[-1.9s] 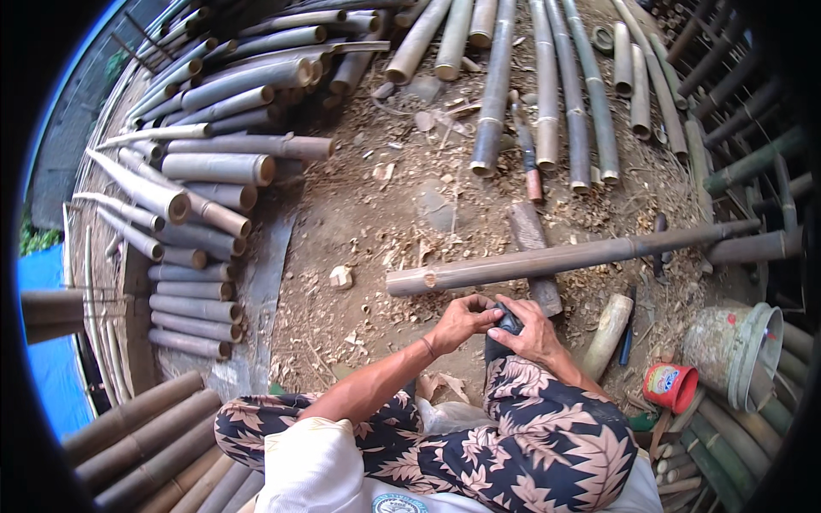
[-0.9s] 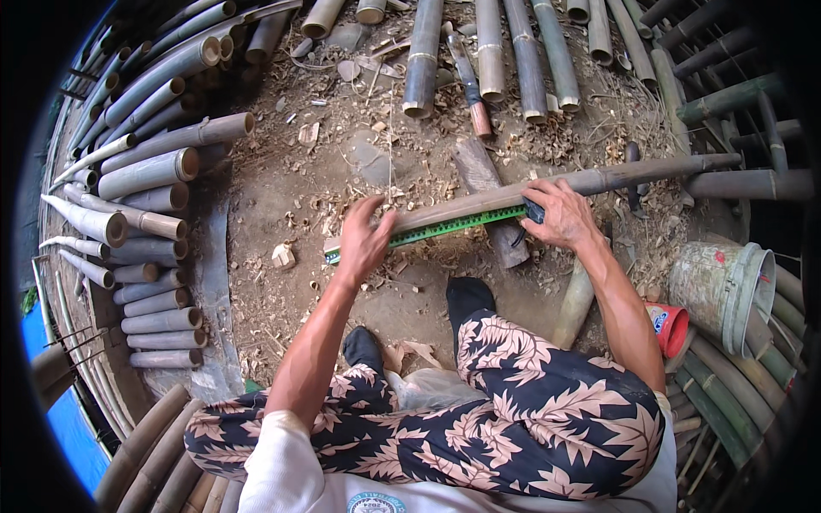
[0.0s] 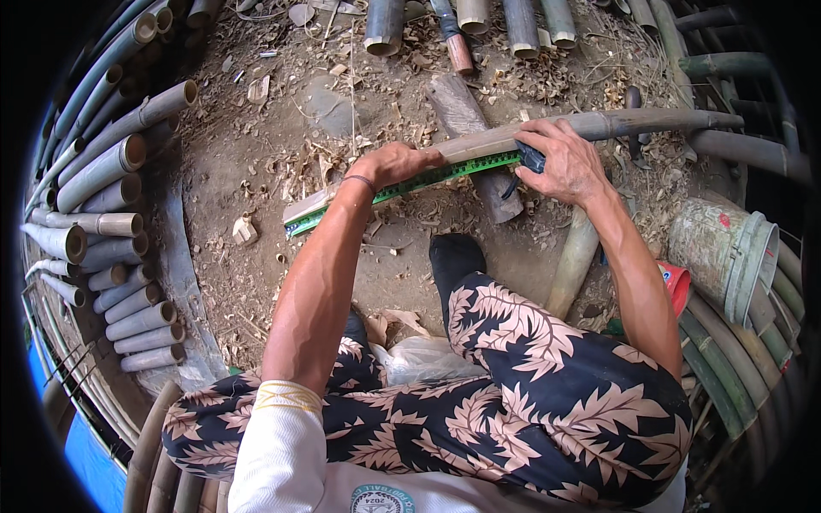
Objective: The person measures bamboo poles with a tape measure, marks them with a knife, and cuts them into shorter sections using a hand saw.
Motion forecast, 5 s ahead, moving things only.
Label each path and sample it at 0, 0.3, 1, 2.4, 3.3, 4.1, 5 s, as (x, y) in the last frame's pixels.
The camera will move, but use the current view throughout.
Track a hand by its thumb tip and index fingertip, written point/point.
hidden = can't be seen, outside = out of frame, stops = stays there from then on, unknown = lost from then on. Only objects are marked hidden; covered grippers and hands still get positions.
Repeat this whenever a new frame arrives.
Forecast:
long bamboo pole: (526, 135) (526, 138) (575, 138) (567, 138) (571, 135) (610, 123) (610, 123)
black tape measure: (530, 156) (530, 158) (503, 254) (543, 247) stops
hand saw with wooden and black handle: hidden hidden hidden (601, 319) (603, 206) (596, 223) (598, 205)
large knife with wooden handle: (448, 23) (448, 23) (448, 23) (448, 23) (448, 23) (448, 23) (248, 108)
left hand: (438, 159)/(439, 166) (441, 158)/(434, 167) (420, 158)/(416, 162) (418, 153)/(435, 152) (426, 190)/(405, 150) (481, 80)/(440, 58) (278, 132)/(243, 132)
right hand: (526, 169)/(523, 138) (526, 170)/(524, 139) (493, 274)/(507, 237) (576, 422)/(613, 392) (590, 350)/(618, 310) (601, 345)/(622, 309) (602, 334)/(623, 300)

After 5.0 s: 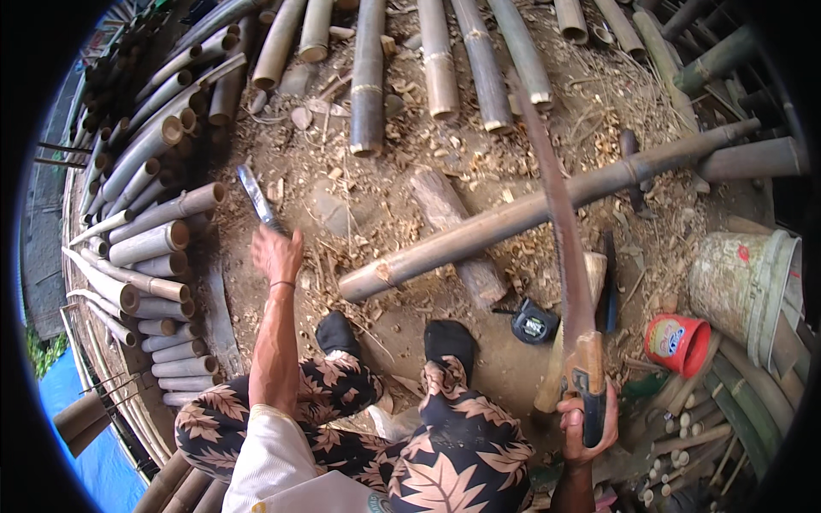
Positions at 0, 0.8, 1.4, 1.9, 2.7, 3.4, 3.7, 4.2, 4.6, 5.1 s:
long bamboo pole: (545, 205) (554, 207) (568, 200) (548, 203) (546, 201) (554, 201) (541, 198) (540, 194) (546, 196) (548, 196)
hand saw with wooden and black handle: (575, 282) (521, 335) (501, 263) (528, 367) (515, 316) (502, 287) (524, 347) (521, 341) (528, 350) (526, 348)
large knife with wooden handle: (264, 212) (269, 230) stops
left hand: (294, 229)/(265, 228) (475, 233)/(434, 233) (474, 228)/(433, 228) (439, 260)/(425, 238) (436, 259)/(427, 236) (443, 261)/(427, 238) stops
right hand: (572, 414)/(604, 377) (539, 426)/(556, 395) (514, 327)/(531, 285) (540, 456)/(559, 427) (533, 400)/(551, 369) (521, 356)/(537, 322) (546, 446)/(563, 415) (547, 446)/(562, 417) (547, 439)/(561, 410) (546, 434)/(562, 401)

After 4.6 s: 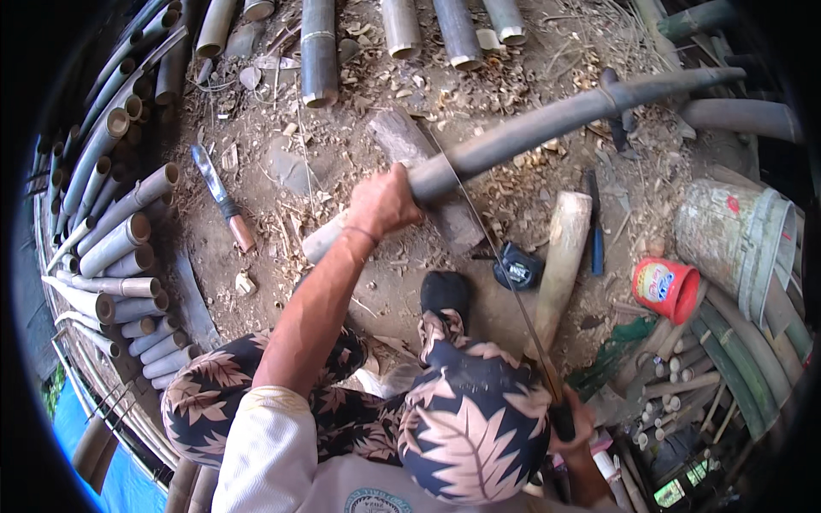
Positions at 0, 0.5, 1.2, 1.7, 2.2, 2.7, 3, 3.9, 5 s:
hand saw with wooden and black handle: (516, 298) (514, 295) (471, 194) (475, 215) (491, 244) (503, 264) (473, 200) (461, 188) (530, 212)
left hand: (416, 210)/(392, 189) (413, 209)/(391, 188) (418, 201)/(403, 178) (418, 205)/(398, 178) (418, 205)/(399, 178) (417, 207)/(400, 180) (420, 207)/(404, 178) (423, 214)/(405, 181) (412, 201)/(387, 163)
right hand: (543, 392)/(555, 360) (542, 386)/(557, 351) (494, 267)/(507, 224) (498, 297)/(512, 253) (519, 318)/(533, 279) (538, 356)/(549, 322) (498, 275)/(511, 233) (488, 262)/(501, 212) (562, 343)/(583, 307)

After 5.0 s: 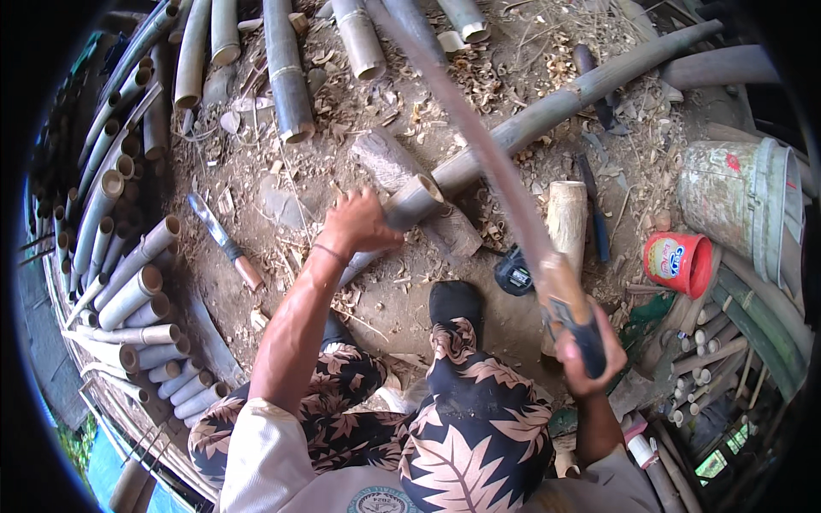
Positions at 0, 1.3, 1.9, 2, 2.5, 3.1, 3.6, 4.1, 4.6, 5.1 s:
long bamboo pole: (564, 103) (564, 103) (564, 103) (564, 103) (564, 103) (564, 103) (564, 103) (564, 103) (564, 103) (523, 128)
hand saw with wooden and black handle: (520, 212) (549, 298) (550, 242) (576, 244) (575, 213) (545, 214) (569, 286) (499, 220) (575, 217) (531, 259)
short bamboo section: (385, 224) (332, 233) (336, 206) (351, 205) (361, 213) (356, 217) (356, 212) (364, 205) (247, 136) (248, 136)
left hand: (403, 219)/(373, 185) (342, 244)/(328, 222) (373, 211)/(344, 177) (390, 206)/(360, 166) (398, 196)/(384, 168) (393, 198)/(380, 172) (387, 217)/(361, 172) (387, 223)/(361, 179) (345, 141)/(291, 126) (432, 205)/(389, 179)
right hand: (570, 342)/(589, 301) (566, 404)/(593, 373) (581, 350)/(596, 307) (599, 365)/(612, 322) (617, 362)/(634, 329) (607, 369)/(626, 326) (595, 408)/(619, 362) (541, 306)/(555, 263) (609, 344)/(624, 298) (566, 357)/(583, 317)

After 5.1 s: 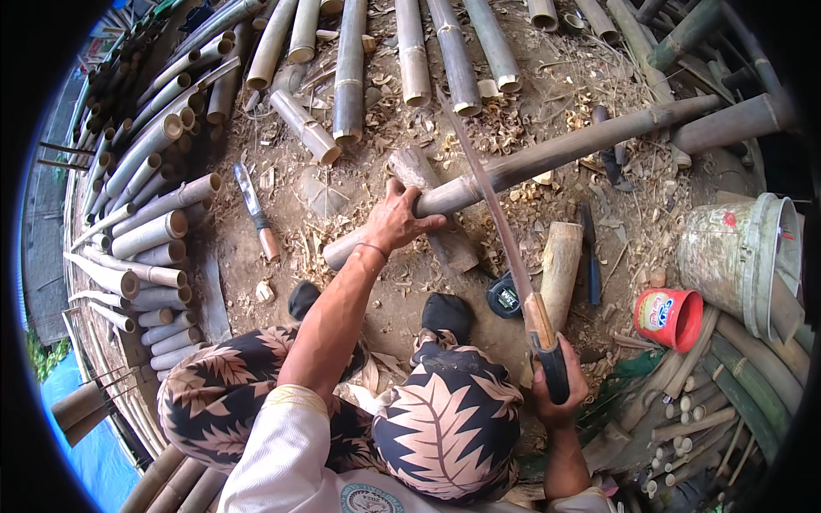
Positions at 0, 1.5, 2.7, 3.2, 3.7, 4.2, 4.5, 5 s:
hand saw with wooden and black handle: (520, 276) (507, 312) (478, 230) (474, 230) (506, 302) (481, 250) (510, 324) (505, 303)
left hand: (444, 221)/(414, 194) (450, 200)/(406, 201) (454, 196)/(411, 202) (448, 212)/(411, 196) (416, 228)/(405, 209) (420, 227)/(409, 208) (418, 229)/(403, 209) (418, 234)/(403, 213)
right hand: (539, 373)/(560, 337) (521, 396)/(535, 359) (490, 296)/(506, 253) (492, 290)/(501, 246) (527, 390)/(542, 353) (506, 320)/(516, 281) (535, 403)/(549, 367) (539, 394)/(547, 360)

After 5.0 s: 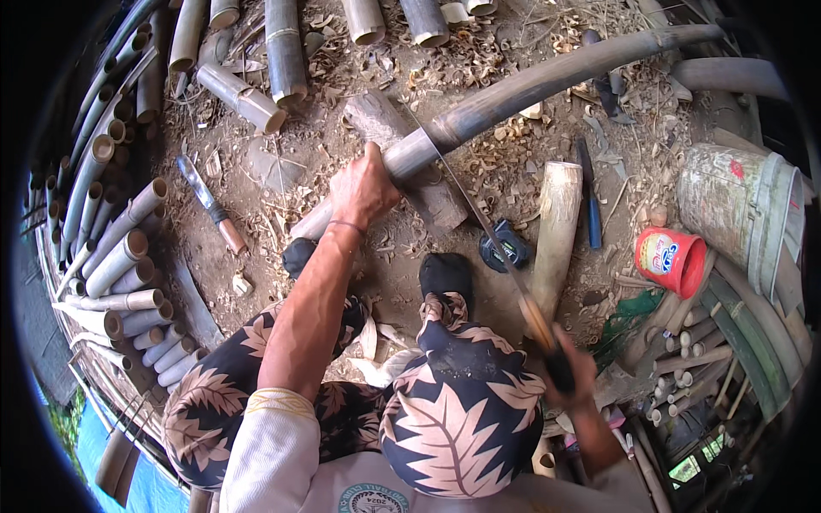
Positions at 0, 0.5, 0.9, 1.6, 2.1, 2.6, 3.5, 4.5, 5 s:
long bamboo pole: (516, 95) (518, 87) (505, 83) (509, 84) (500, 89) (505, 82) (597, 93) (606, 106) (468, 204)
hand saw with wooden and black handle: (505, 263) (488, 217) (498, 236) (492, 221) (497, 238) (500, 236) (620, 226) (624, 227) hidden
short bamboo section: hidden hidden hidden hidden hidden hidden (301, 176) (241, 133) (241, 133)
left hand: (395, 189)/(374, 168) (401, 180)/(379, 161) (392, 181)/(372, 163) (389, 176)/(378, 154) (388, 185)/(376, 162) (393, 185)/(377, 157) (279, 125)/(287, 140) (425, 229)/(414, 217) (325, 446)/(277, 403)
right hand: (549, 360)/(555, 325) (528, 296)/(539, 257) (544, 324)/(552, 287) (533, 305)/(544, 264) (541, 326)/(553, 288) (541, 331)/(553, 291) (607, 346)/(633, 318) (562, 294)/(602, 272) (581, 77)/(481, 49)

